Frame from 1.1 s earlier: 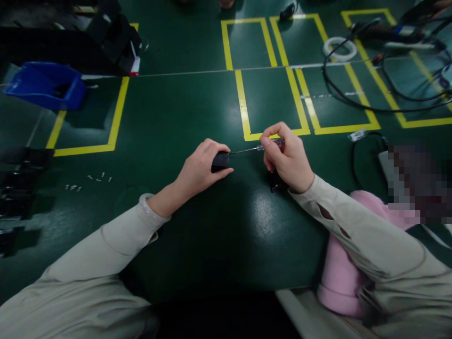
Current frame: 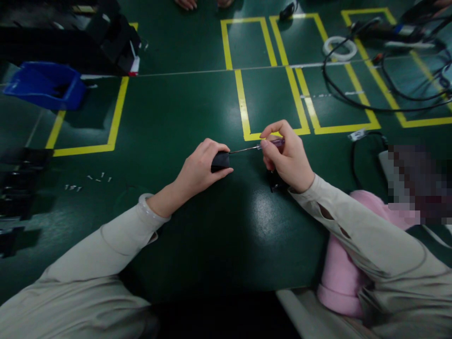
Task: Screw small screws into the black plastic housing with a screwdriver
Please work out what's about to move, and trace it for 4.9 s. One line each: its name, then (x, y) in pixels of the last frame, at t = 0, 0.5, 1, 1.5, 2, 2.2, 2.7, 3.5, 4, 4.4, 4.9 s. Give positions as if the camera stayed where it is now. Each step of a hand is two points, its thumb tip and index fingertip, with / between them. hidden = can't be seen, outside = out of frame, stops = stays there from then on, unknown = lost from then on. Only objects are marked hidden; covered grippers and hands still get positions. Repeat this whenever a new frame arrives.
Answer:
right hand: (257, 142)/(265, 140) (257, 141)/(265, 142) (258, 139)/(265, 146) (259, 140)/(265, 146) (259, 141)/(266, 146) (260, 142)/(268, 140) (261, 141)/(267, 141) (259, 140)/(266, 140) (257, 140)/(266, 141) (260, 135)/(270, 145) (264, 134)/(269, 142)

